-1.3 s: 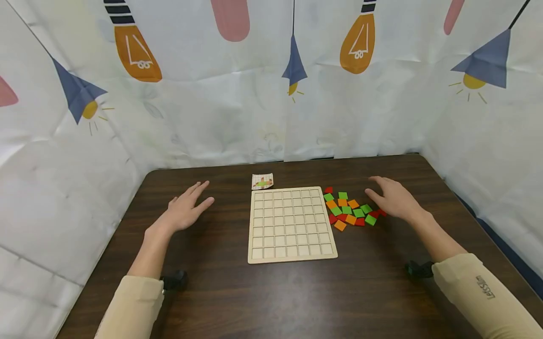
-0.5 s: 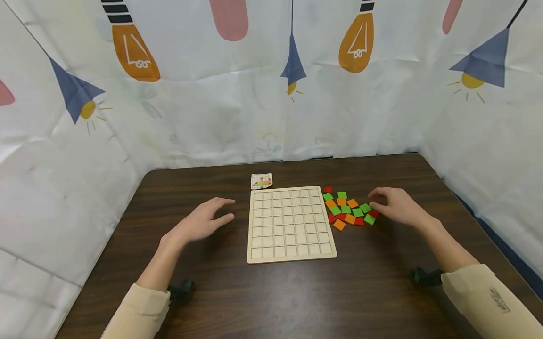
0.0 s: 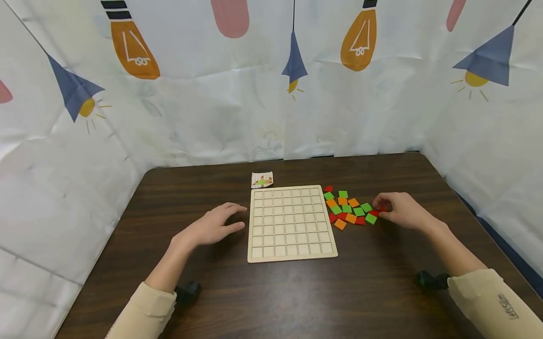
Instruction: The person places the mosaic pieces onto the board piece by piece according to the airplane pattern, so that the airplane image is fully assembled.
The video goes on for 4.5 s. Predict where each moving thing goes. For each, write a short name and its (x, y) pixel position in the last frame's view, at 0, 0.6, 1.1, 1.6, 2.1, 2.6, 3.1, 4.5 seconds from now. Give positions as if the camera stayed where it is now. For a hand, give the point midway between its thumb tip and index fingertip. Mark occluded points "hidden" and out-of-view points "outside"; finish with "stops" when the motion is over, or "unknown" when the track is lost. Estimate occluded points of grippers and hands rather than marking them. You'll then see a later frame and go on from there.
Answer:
red quarter-circle mosaic tile: (375, 213) (374, 214) (373, 217) (373, 218) (373, 214) (359, 210) (344, 206) (317, 206)
left hand: (235, 219) (244, 230) (245, 234) (245, 236) stops
right hand: (371, 213) (370, 217) (367, 222) (367, 223) (368, 220) (353, 214) (338, 210) (310, 210)

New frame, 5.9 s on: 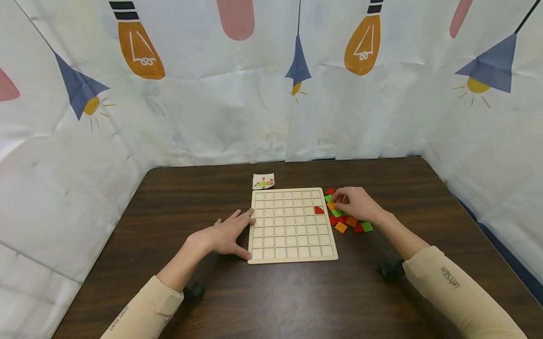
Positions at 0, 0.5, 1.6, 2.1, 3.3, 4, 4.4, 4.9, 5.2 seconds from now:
orange square mosaic tile: (331, 206) (333, 205) (339, 202) (338, 202) (338, 202) (330, 209) (325, 213) (322, 218) (321, 218)
right hand: (327, 206) (329, 204) (334, 203) (333, 205) (334, 206) (326, 212) (319, 218) (316, 221) (315, 222)

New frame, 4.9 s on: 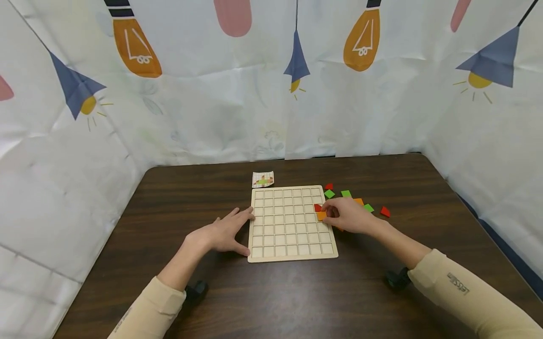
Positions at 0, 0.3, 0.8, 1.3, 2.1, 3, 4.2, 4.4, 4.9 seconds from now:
red quarter-circle mosaic tile: (385, 212) (385, 212) (385, 212) (385, 212) (385, 212) (385, 212) (381, 212) (380, 212) (372, 209)
right hand: (315, 219) (315, 220) (315, 220) (320, 216) (348, 210) (383, 209) (374, 216) (374, 215) (366, 213)

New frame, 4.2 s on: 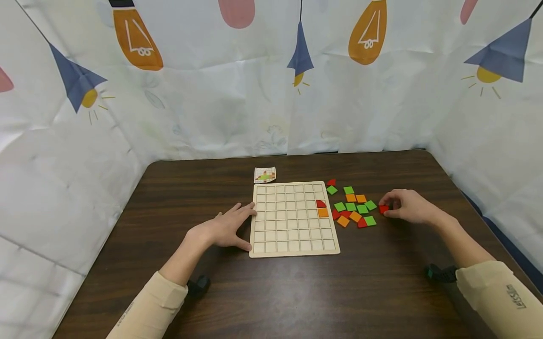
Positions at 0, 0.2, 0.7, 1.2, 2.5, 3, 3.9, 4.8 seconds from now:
red quarter-circle mosaic tile: (384, 209) (383, 208) (375, 206) (360, 209) (329, 216) (325, 220) stops
right hand: (377, 212) (377, 212) (368, 210) (352, 212) (321, 220) (316, 224) (321, 220) (352, 199)

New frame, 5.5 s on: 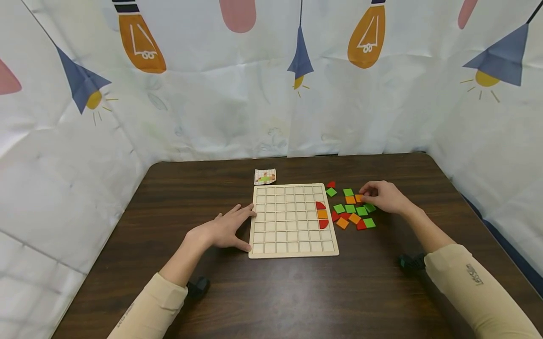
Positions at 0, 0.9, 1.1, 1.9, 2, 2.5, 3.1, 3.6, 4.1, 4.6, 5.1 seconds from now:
orange square mosaic tile: (360, 199) (359, 198) (360, 196) (361, 191) (359, 191) (346, 196) (333, 202) (324, 207) (316, 211) (314, 214) (312, 214)
right hand: (355, 198) (355, 200) (355, 199) (356, 194) (354, 195) (342, 199) (328, 205) (318, 211) (310, 215) (307, 216) (306, 218)

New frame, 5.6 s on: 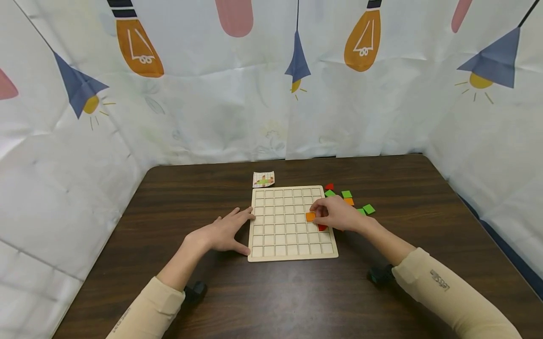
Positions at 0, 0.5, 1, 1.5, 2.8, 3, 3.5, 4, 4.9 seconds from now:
orange square mosaic tile: (350, 202) (349, 201) (349, 201) (348, 201) (356, 200) (356, 199) (356, 196) (345, 198) (328, 211)
right hand: (305, 219) (319, 211) (337, 201) (343, 201) (352, 202) (351, 201) (352, 200) (341, 201) (323, 214)

